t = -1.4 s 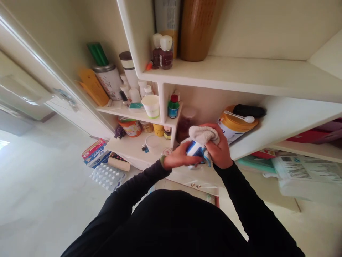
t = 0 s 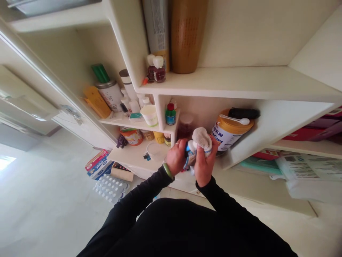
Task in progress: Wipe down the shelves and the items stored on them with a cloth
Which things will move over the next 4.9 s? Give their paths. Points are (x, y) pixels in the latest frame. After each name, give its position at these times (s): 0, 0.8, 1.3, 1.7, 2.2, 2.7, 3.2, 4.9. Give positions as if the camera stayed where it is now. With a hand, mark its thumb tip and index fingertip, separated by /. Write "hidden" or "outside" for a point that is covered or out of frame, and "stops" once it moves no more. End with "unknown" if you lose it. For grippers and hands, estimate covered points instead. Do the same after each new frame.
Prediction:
grey cloth with blue trim: (200, 141) (200, 159) (196, 158) (199, 165) (196, 174) (217, 180) (236, 185) (228, 180)
dark bottle with white cap and blue label: (189, 148) (189, 140) (182, 134) (176, 130) (193, 140) (189, 128) (223, 105) (173, 159)
left hand: (190, 151)/(187, 142) (200, 150)/(190, 139) (194, 139)/(182, 135) (186, 133)/(174, 124) (203, 147)/(185, 131) (197, 134)/(188, 127) (231, 105)/(223, 106) (180, 162)/(173, 154)
right hand: (199, 145)/(206, 137) (204, 146)/(203, 139) (198, 152)/(195, 141) (207, 148)/(193, 147) (202, 140)/(187, 139) unknown

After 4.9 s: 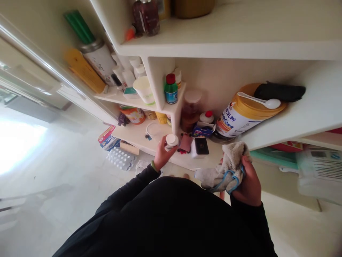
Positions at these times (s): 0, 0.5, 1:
dark bottle with white cap and blue label: (171, 142) (154, 150) (157, 143)
left hand: (178, 146)/(172, 137) (157, 152)/(153, 145) (161, 146)/(155, 141)

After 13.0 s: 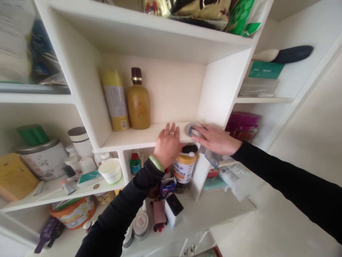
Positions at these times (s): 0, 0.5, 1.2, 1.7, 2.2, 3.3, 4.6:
grey cloth with blue trim: (202, 138) (184, 121) (206, 141) (197, 150) (192, 137) (191, 119) (185, 120)
left hand: (182, 142)/(179, 127) (181, 143)/(177, 127) (183, 144)/(180, 127) (182, 143)/(179, 123) (183, 143)/(178, 123) (193, 137)/(185, 126) (190, 114)/(185, 116)
right hand: (189, 135)/(191, 127) (177, 120)/(183, 120) (189, 130)/(190, 127) (179, 135)/(173, 134) (169, 128)/(173, 132) (194, 103)/(191, 109) (185, 86)/(183, 98)

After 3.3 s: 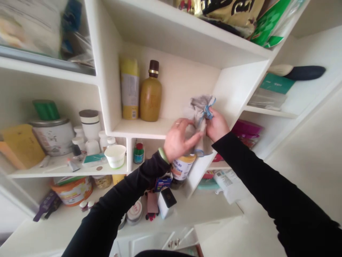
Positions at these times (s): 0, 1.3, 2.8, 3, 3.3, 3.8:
grey cloth with blue trim: (200, 118) (196, 118) hidden (216, 126) (228, 105) (233, 95)
left hand: (200, 134)/(194, 123) (202, 113)/(196, 114) unknown
right hand: (205, 103)/(201, 108) (201, 85)/(196, 96) (271, 88)/(279, 62) (273, 89)/(277, 62) (277, 93)/(280, 64) (259, 97)/(274, 66)

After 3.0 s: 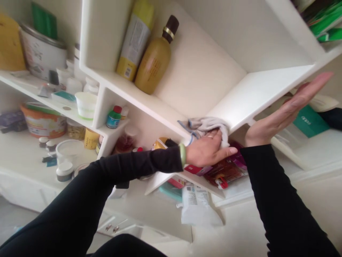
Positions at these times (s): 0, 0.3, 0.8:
grey cloth with blue trim: (206, 127) (230, 110) (242, 100)
left hand: (239, 149)/(228, 135) (254, 125)/(255, 112) (252, 119)/(267, 110)
right hand: (294, 107)/(321, 71) (297, 110)/(325, 69) (271, 104)/(313, 66)

